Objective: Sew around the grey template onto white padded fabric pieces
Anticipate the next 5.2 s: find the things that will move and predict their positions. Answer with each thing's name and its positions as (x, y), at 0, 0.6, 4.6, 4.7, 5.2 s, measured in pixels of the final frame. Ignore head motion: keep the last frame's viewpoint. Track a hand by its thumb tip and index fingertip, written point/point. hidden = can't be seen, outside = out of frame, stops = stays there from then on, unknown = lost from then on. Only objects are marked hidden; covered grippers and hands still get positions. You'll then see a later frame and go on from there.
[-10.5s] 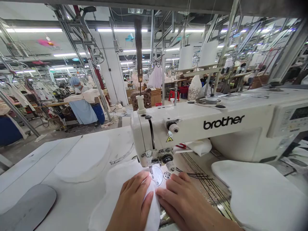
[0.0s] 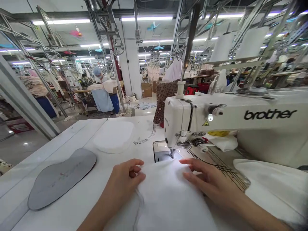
thin white fabric piece: (168, 199) (169, 205) (168, 200) (163, 202) (162, 185)
left hand: (143, 172)/(143, 166) (139, 171)/(141, 165) (182, 204)/(182, 171) (178, 201)/(176, 170) (171, 187)/(172, 162)
right hand: (184, 170)/(179, 163) (188, 193)/(185, 184) outside/(220, 228) outside (188, 202)/(185, 194)

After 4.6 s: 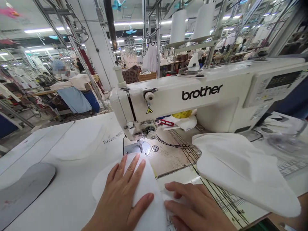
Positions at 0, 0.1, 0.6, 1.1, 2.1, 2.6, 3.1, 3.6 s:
thin white fabric piece: (131, 194) (127, 197) (125, 181) (126, 168) (109, 192) (99, 203) (84, 218) (97, 218)
grey curved template: (23, 191) (23, 191) (23, 191) (23, 191) (23, 191) (16, 206) outside (118, 193)
left hand: (146, 193)/(145, 162) (142, 191)/(140, 162) (138, 179)/(138, 155) (137, 165)/(138, 147) (131, 196)/(130, 163) (16, 191)/outside outside outside/(58, 215)
right hand: (177, 210)/(168, 206) (175, 214)/(166, 210) (145, 192)/(145, 183) (144, 175)/(142, 165) (140, 204)/(136, 191) unknown

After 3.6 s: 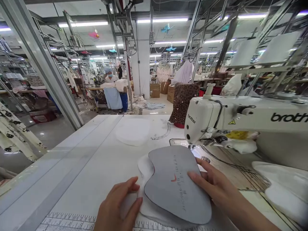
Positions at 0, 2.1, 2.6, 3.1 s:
thin white fabric piece: (166, 194) (166, 186) (165, 172) (164, 167)
grey curved template: (177, 183) (167, 182) (163, 175) (160, 170)
right hand: (189, 170)/(183, 161) (181, 169)/(176, 165) (183, 170)/(177, 166) (192, 186)/(184, 176)

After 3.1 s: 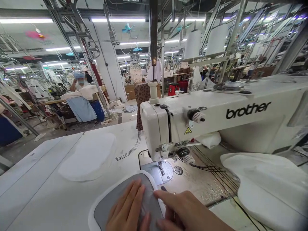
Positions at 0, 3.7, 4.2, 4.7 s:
thin white fabric piece: (126, 209) outside outside outside
grey curved template: (128, 209) outside outside outside
left hand: (142, 210)/(144, 186) (132, 195)/(143, 185) outside/(149, 223) outside/(150, 222)

